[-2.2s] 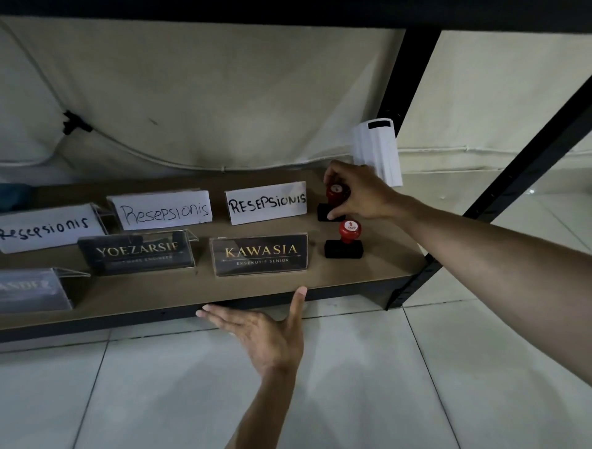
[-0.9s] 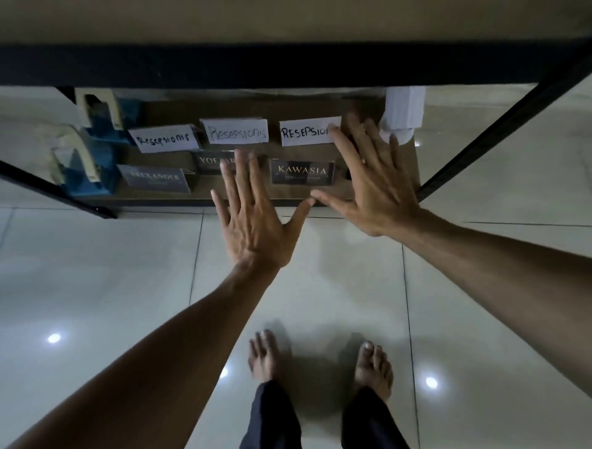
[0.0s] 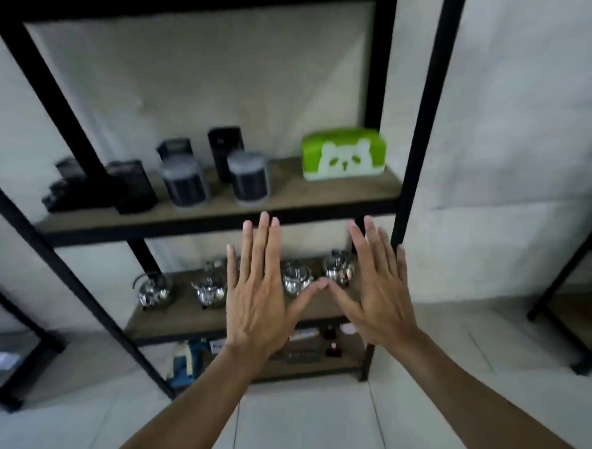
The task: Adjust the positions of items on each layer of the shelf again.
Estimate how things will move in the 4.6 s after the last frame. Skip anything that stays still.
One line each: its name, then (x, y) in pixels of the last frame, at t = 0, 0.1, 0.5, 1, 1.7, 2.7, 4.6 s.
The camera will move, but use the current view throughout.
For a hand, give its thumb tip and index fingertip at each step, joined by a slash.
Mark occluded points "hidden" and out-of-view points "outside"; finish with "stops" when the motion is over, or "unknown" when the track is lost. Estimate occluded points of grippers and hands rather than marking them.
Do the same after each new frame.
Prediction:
left hand: (324, 280)/(269, 223) (329, 237)/(261, 167) outside outside outside outside outside
right hand: (327, 278)/(356, 223) (333, 237)/(373, 169) outside outside outside outside outside

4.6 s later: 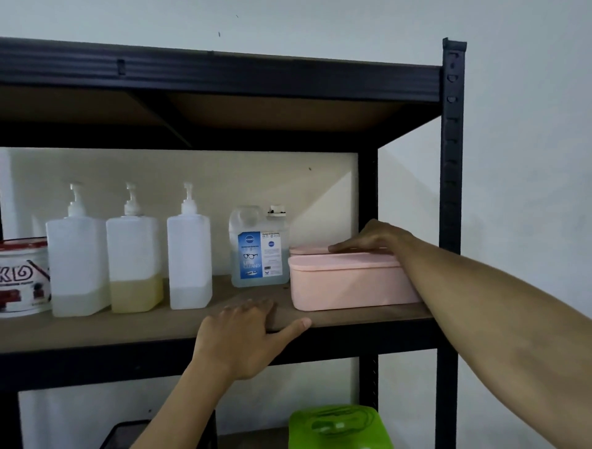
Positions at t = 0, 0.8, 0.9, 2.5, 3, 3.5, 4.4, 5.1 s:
right hand: (333, 251)/(358, 239) (322, 258)/(344, 247) (321, 256)/(341, 248) unknown

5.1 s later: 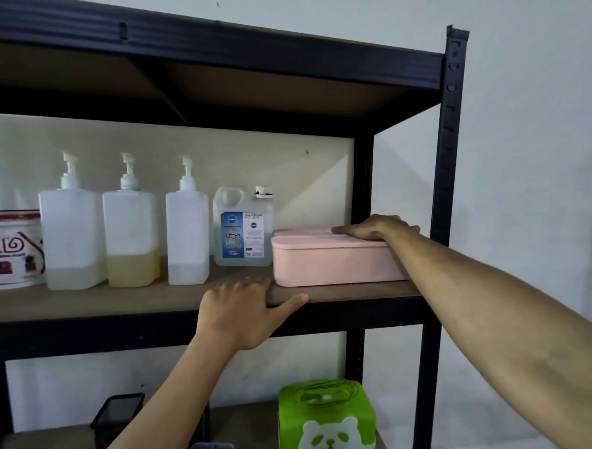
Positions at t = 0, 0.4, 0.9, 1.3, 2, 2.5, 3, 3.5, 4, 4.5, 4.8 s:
left hand: (307, 298)/(275, 290) (305, 298)/(275, 288) (306, 297)/(275, 291) (307, 296)/(275, 284) (309, 295)/(272, 288) (308, 295)/(269, 289) (233, 309)/(206, 291) (189, 316)/(163, 299) stops
right hand: (330, 230)/(368, 230) (336, 226)/(368, 229) (308, 231)/(331, 240) (316, 234)/(342, 236) (315, 236)/(331, 230) (310, 263)/(331, 239) (307, 253)/(327, 232) (228, 226)/(242, 170) (244, 229)/(239, 190) (251, 230)/(242, 193) (252, 231)/(241, 193)

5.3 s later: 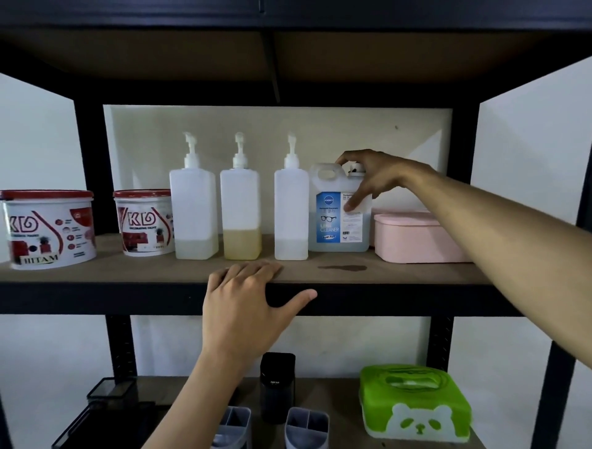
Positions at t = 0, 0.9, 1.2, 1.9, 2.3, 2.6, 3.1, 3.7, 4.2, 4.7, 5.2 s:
white pump bottle with clear liquid: (291, 212) (294, 212) (294, 213) (281, 210) stops
pump bottle with yellow liquid: (240, 212) (240, 212) (240, 212) (240, 212) (240, 212) (240, 213) (241, 212) (222, 209) stops
left hand: (314, 289)/(278, 270) (252, 288)/(238, 259) (248, 292)/(236, 259) (247, 291)/(233, 256) (240, 289)/(226, 257) (224, 290)/(213, 258) (219, 290)/(209, 257) (218, 289)/(208, 259) (217, 289)/(206, 261) (189, 227)/(158, 195) (207, 221)/(179, 197)
right hand: (347, 210)/(336, 171) (281, 202)/(297, 172) (282, 197)/(295, 172) (274, 191)/(285, 173) (233, 149)/(250, 103) (227, 194)/(229, 127) (237, 197)/(231, 141) (204, 180)/(209, 102) (180, 192)/(189, 131) (190, 135)/(240, 92) (252, 205)/(292, 174)

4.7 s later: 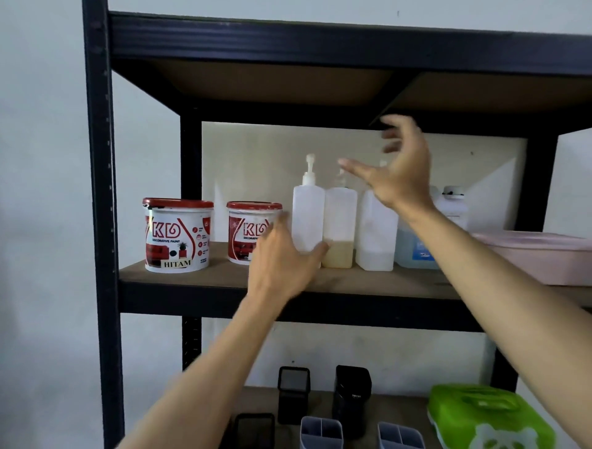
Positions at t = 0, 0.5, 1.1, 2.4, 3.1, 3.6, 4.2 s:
left hand: (332, 242)/(289, 210) (320, 236)/(286, 211) (330, 243)/(301, 229) (344, 234)/(310, 226) (344, 223)/(309, 213) (349, 233)/(310, 223) (321, 255)/(303, 241)
right hand: (340, 159)/(381, 122) (367, 223)/(399, 195) (351, 235)/(373, 234) (356, 236)/(380, 232) (353, 228)/(382, 221) (356, 224)/(396, 200) (336, 156)/(335, 153)

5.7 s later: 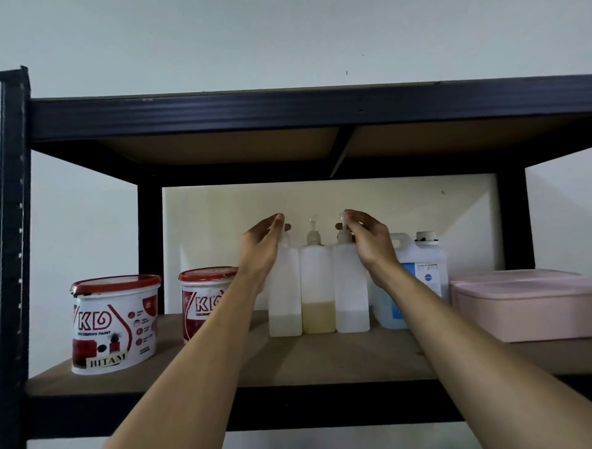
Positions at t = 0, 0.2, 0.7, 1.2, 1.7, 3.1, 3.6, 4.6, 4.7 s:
left hand: (280, 215)/(283, 217) (280, 215)/(284, 217) (279, 216)/(283, 217) (280, 216)/(283, 217) (296, 241)/(261, 226) (303, 285)/(270, 263) (306, 308)/(273, 278) (308, 315)/(270, 279) (299, 321)/(265, 287)
right hand: (346, 215)/(340, 214) (345, 214)/(339, 214) (344, 212)/(338, 215) (345, 213)/(339, 214) (322, 218)/(322, 196) (348, 280)/(370, 252) (334, 316)/(364, 309) (340, 317)/(369, 317) (326, 316)/(346, 319)

